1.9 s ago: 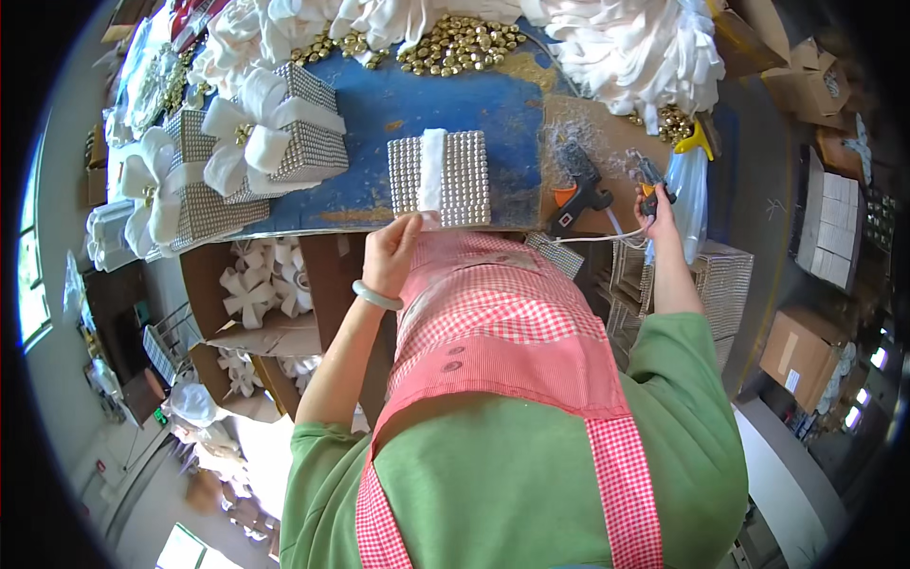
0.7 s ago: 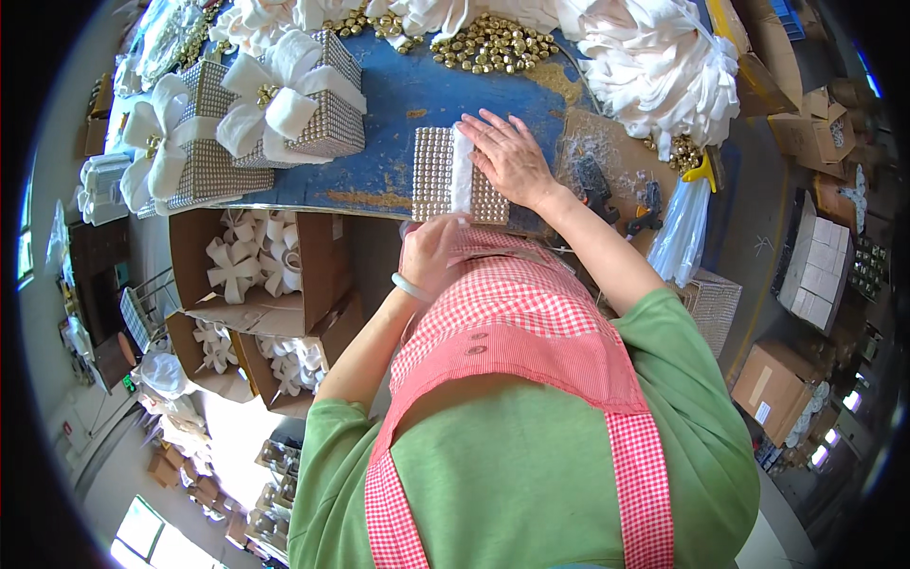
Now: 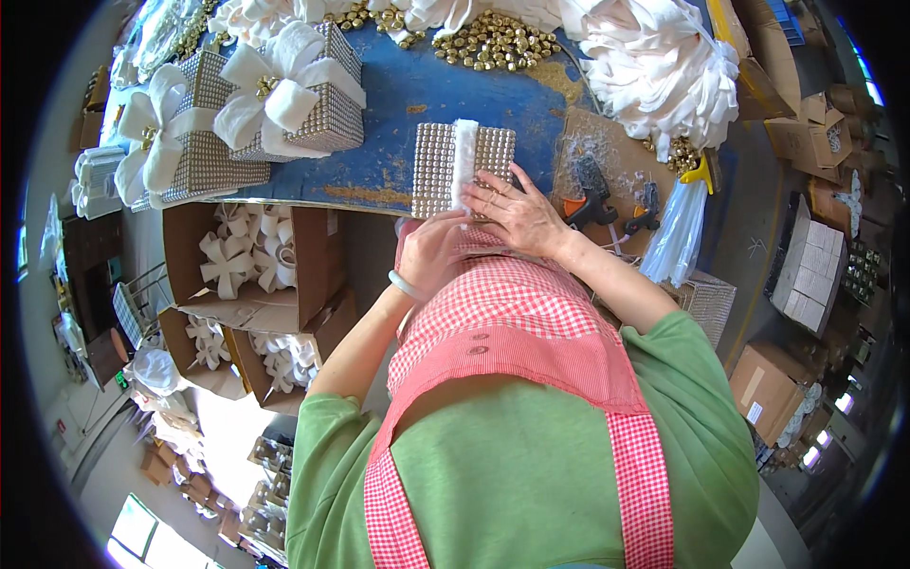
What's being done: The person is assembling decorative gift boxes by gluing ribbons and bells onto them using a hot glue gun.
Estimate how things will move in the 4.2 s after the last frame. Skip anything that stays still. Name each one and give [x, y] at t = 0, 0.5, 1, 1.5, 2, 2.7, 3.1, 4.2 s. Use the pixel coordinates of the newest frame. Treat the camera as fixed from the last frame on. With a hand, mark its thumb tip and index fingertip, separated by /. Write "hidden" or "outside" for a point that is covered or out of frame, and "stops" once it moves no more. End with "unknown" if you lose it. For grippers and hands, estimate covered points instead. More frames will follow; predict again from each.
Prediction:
silver beaded mesh box: [464, 171] [453, 160] [456, 199] [452, 201] [451, 199] [477, 140] [474, 143] [481, 140]
white fabric ribbon strip: [464, 166] [459, 140] [455, 155] [451, 154] [449, 152] [521, 145] stops
left hand: [463, 229]/[474, 222] [451, 184]/[461, 175] [460, 165]/[460, 158] [454, 183]/[455, 174] [380, 184]/[385, 165] [395, 174]/[404, 170] [445, 137]/[430, 153] [371, 213]/[381, 205]
right hand: [492, 229]/[474, 199] [495, 183]/[481, 152] [492, 163]/[483, 152] [456, 154]/[458, 151] [464, 150]/[465, 154] [516, 155]/[530, 156] [521, 147]/[533, 155] [651, 100]/[645, 106]

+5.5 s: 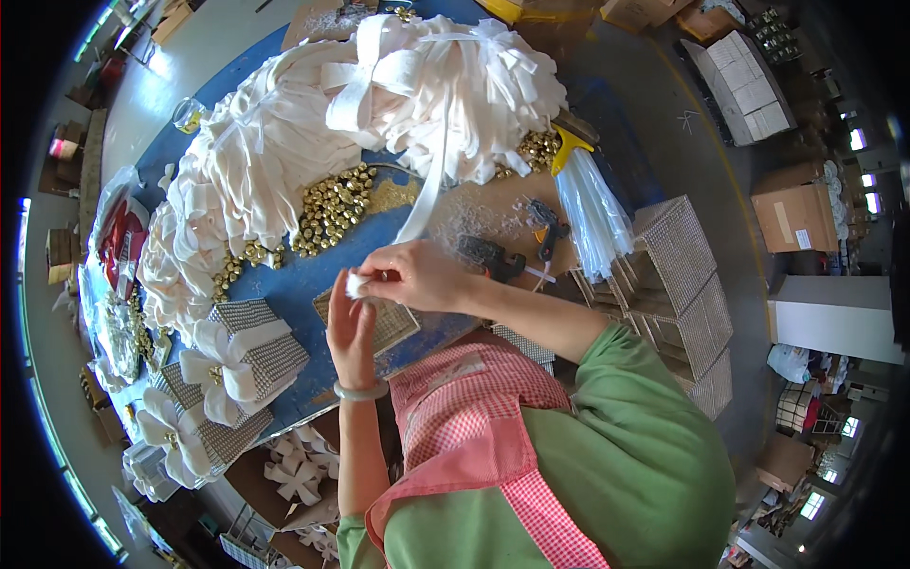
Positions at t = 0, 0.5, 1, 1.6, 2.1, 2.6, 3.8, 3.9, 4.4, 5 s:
small glue gun with yellow trigger: [547, 225] [547, 225] [551, 214] [459, 287] [410, 320] [408, 323] [410, 315] [413, 313] [426, 313] [533, 223]
white fabric ribbon strip: [424, 206] [402, 280] [410, 405] [393, 378] [403, 371] [401, 370] hidden hidden hidden [399, 383]
left hand: [377, 304]/[357, 274] [343, 307]/[340, 292] [367, 410]/[365, 393] [397, 374]/[395, 365] [405, 371]/[404, 363] [403, 373]/[402, 362] [401, 376]/[400, 366] [400, 377]/[400, 366] [400, 378]/[401, 368] [406, 381]/[403, 374]
right hand: [372, 288]/[374, 274] [420, 290]/[406, 265] [547, 227]/[560, 229] [477, 297]/[481, 302] [425, 326]/[453, 335] [423, 330]/[454, 336] [424, 326]/[464, 327] [426, 325]/[466, 325] [438, 328]/[478, 317] [547, 216]/[541, 231]

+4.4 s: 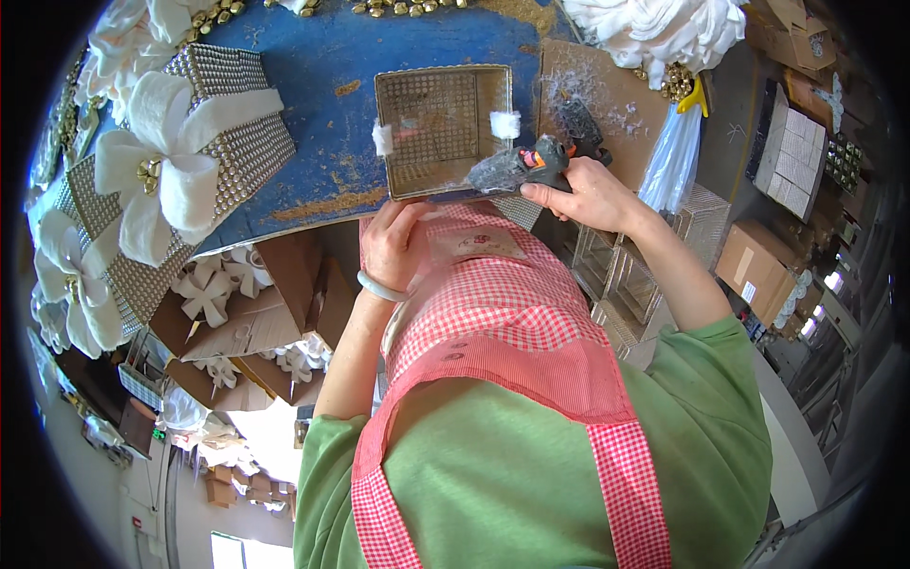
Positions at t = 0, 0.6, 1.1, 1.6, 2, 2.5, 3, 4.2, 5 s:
silver beaded mesh box: [445, 129] [445, 129] [445, 129] [445, 129] [445, 129] [445, 129] [445, 129] [434, 126] [435, 164]
small glue gun with yellow trigger: [525, 166] [640, 133] [639, 155] stops
white fabric ribbon strip: hidden [418, 227] [444, 233] [448, 197] [445, 179] [445, 180] [441, 182] hidden [445, 163]
left hand: [426, 223]/[436, 212] [427, 228]/[428, 217] [454, 222]/[451, 209] [462, 207]/[459, 202] [454, 189]/[452, 186] [456, 184]/[452, 181] [457, 186]/[453, 182] [455, 190]/[459, 180] [438, 100]/[422, 98]
right hand: [531, 194]/[567, 200] [654, 138]/[637, 144] [554, 169]/[550, 161] [473, 187]/[477, 181] [465, 163]/[470, 159] [461, 163]/[469, 157] [457, 182]/[460, 174] [441, 192]/[438, 169] [466, 197]/[461, 206]

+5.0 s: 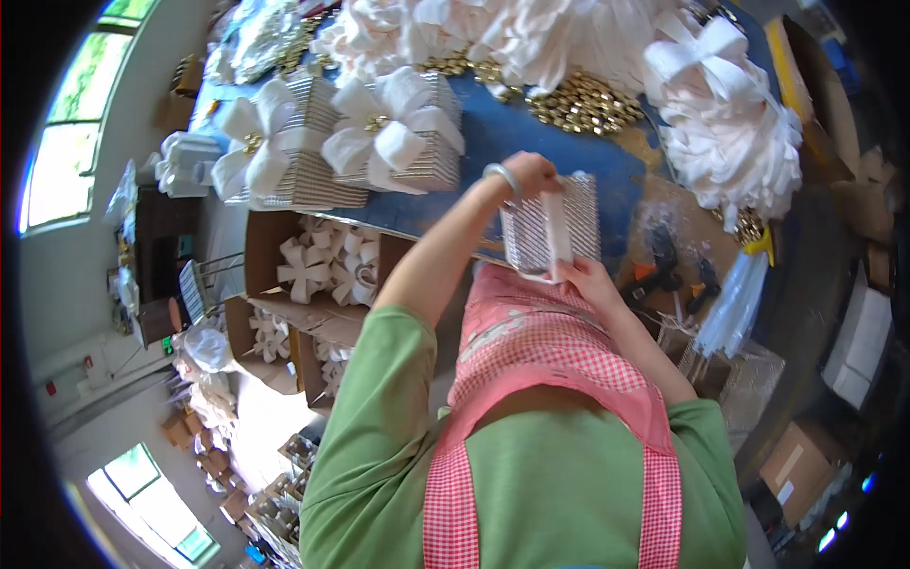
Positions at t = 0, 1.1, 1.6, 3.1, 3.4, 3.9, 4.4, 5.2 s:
small glue gun with yellow trigger: [705, 283] [705, 283] [714, 273] [597, 209] [598, 239] [597, 265] [645, 254] [616, 236]
white fabric ribbon strip: [557, 232] [523, 209] [532, 210] [533, 194] [535, 203] [544, 233] [538, 225] [535, 209]
left hand: [567, 186]/[556, 183] [534, 265]/[538, 269] [518, 238]/[525, 243] [531, 191]/[547, 195] [530, 206]/[547, 209] [537, 269]/[549, 275] [545, 300]/[549, 303] [552, 271]/[546, 272]
right hand: [564, 260]/[558, 269] [683, 281]/[685, 282] [707, 279]/[711, 287] [585, 219]/[593, 240] [588, 249]/[598, 265] [590, 278]/[598, 281] [642, 259]/[630, 274] [625, 235]/[604, 247]

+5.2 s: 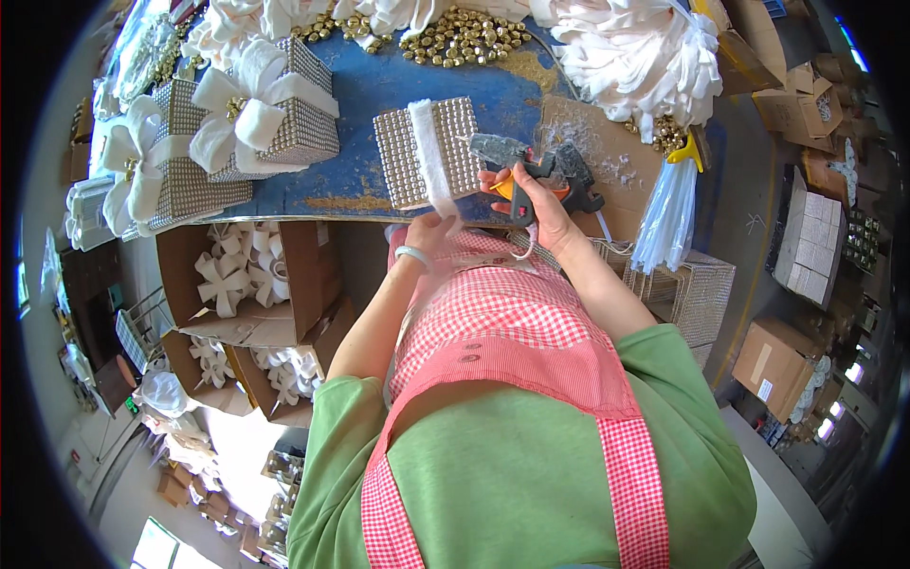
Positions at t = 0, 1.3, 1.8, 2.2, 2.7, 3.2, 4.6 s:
small glue gun with yellow trigger: [512, 162] [535, 153] [531, 125] [544, 118] [536, 148] [537, 154] [479, 122]
white fabric ribbon strip: hidden hidden [453, 196] [450, 158] stops
white fabric ribbon strip: [429, 156] [433, 159] [426, 160] [427, 161] [427, 157] [422, 166] [408, 56]
left hand: [460, 219]/[456, 221] [435, 222]/[430, 186] [386, 180]/[377, 151] [378, 187]/[373, 179] [427, 207]/[415, 204] [418, 241]/[402, 234] [416, 41]/[420, 38]
right hand: [529, 163]/[507, 180] [551, 160]/[532, 167] [544, 138]/[519, 143] [557, 119]/[534, 125] [555, 152]/[532, 161] [538, 168]/[524, 174] [482, 142]/[498, 132]

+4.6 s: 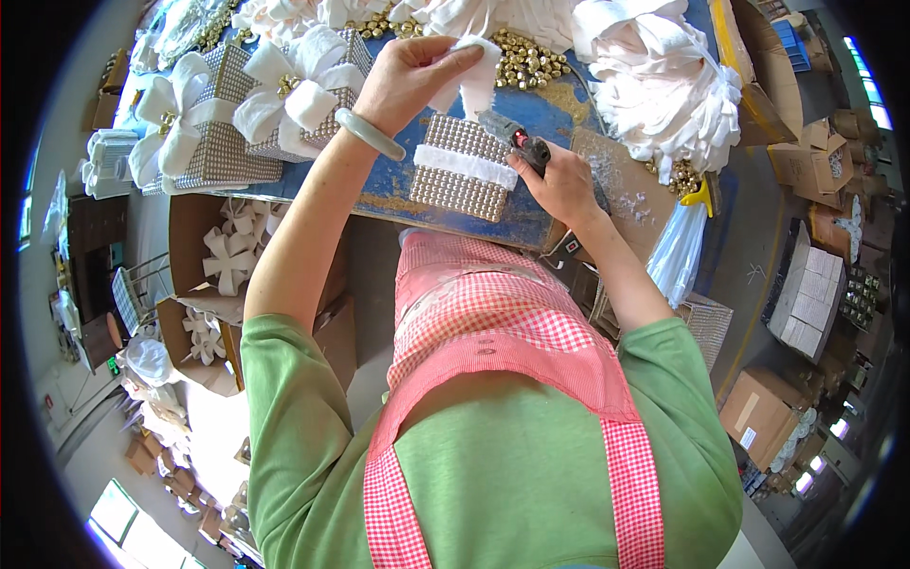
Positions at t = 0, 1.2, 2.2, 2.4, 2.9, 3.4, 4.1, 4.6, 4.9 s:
small glue gun with yellow trigger: [518, 141] [561, 147] [562, 174] [566, 176] [582, 181] [582, 183] [535, 192] [562, 149] [584, 168]
white fabric ribbon strip: [466, 166] [466, 166] [466, 166] [466, 166] [466, 166] [466, 166] [492, 160] hidden hidden
white fabric ribbon strip: [473, 68] [469, 76] [466, 167] [465, 166] [475, 165] [475, 165] [467, 168] [472, 179] [472, 162]
left hand: [482, 56]/[481, 53] [475, 72]/[475, 69] [462, 223]/[451, 225] [464, 227]/[456, 227] [482, 141]/[484, 112] [471, 230]/[471, 181] [416, 203]/[415, 179] [437, 199]/[446, 171] [463, 230]/[494, 207]
right hand: [519, 160]/[534, 154] [557, 178]/[552, 170] [573, 179]/[548, 190] [578, 182]/[553, 192] [598, 189]/[569, 197] [597, 190]/[570, 199] [549, 206]/[527, 210] [578, 158]/[549, 165] [602, 179]/[574, 183]

